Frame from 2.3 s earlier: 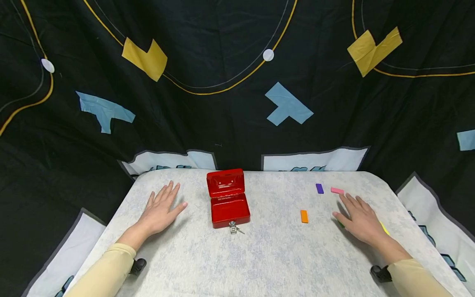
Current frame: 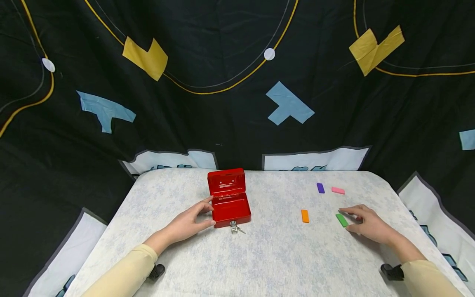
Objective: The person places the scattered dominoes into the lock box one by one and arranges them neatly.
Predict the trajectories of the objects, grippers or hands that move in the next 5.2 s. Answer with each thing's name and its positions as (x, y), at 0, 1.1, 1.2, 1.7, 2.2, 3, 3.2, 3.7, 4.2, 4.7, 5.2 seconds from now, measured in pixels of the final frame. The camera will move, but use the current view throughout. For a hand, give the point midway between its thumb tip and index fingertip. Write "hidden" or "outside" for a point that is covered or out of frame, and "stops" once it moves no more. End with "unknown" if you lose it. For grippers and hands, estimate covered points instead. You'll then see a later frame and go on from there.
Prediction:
green domino: (341, 220) (341, 220) (341, 220) (341, 219) (340, 219) (340, 219) (340, 219) (336, 219) (322, 211) (308, 207) (294, 203)
right hand: (335, 218) (333, 219) (333, 219) (333, 219) (333, 218) (334, 218) (333, 218) (329, 219) (316, 212) (302, 207) (289, 204)

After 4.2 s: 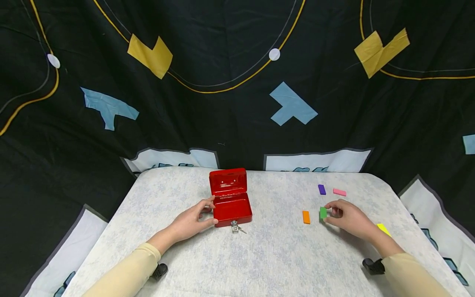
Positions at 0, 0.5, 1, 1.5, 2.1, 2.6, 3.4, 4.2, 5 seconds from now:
green domino: (323, 213) (309, 208) (296, 204) (282, 202) (267, 203) (256, 203) (237, 204) (223, 207) (218, 210)
right hand: (317, 213) (303, 208) (290, 205) (276, 203) (263, 203) (252, 203) (233, 204) (220, 206) (214, 209)

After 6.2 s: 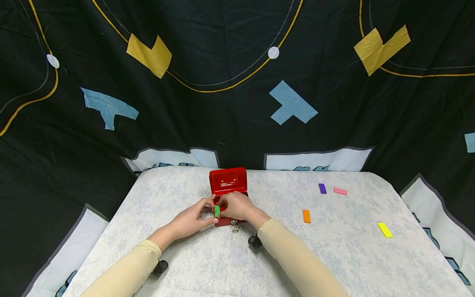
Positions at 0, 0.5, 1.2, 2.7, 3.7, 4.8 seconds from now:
right hand: (213, 211) (214, 210) (214, 208) (283, 197) (300, 212) (300, 215)

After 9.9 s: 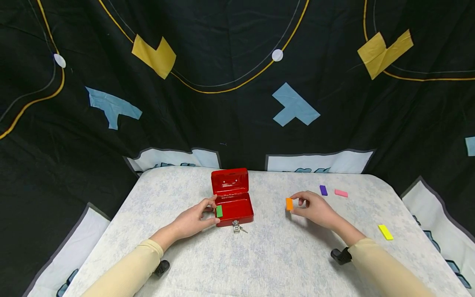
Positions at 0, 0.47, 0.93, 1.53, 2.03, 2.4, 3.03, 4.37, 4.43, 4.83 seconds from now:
orange domino: (289, 204) (280, 201) (272, 199) (264, 200) (258, 201) (253, 203) (243, 204) (226, 207) stops
right hand: (284, 205) (275, 201) (268, 200) (259, 200) (253, 201) (249, 202) (239, 204) (223, 206) stops

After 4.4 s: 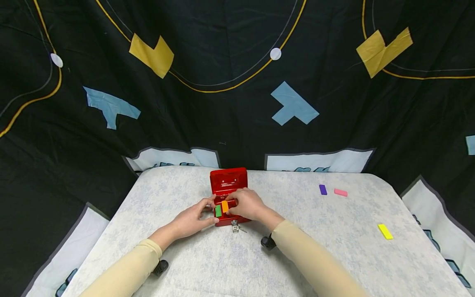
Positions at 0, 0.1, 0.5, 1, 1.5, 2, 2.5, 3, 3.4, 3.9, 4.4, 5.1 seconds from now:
right hand: (222, 206) (222, 206) (221, 207) (222, 208) (221, 208) (221, 208) (221, 209) (221, 209) (220, 209) (224, 203) (240, 195) (275, 195)

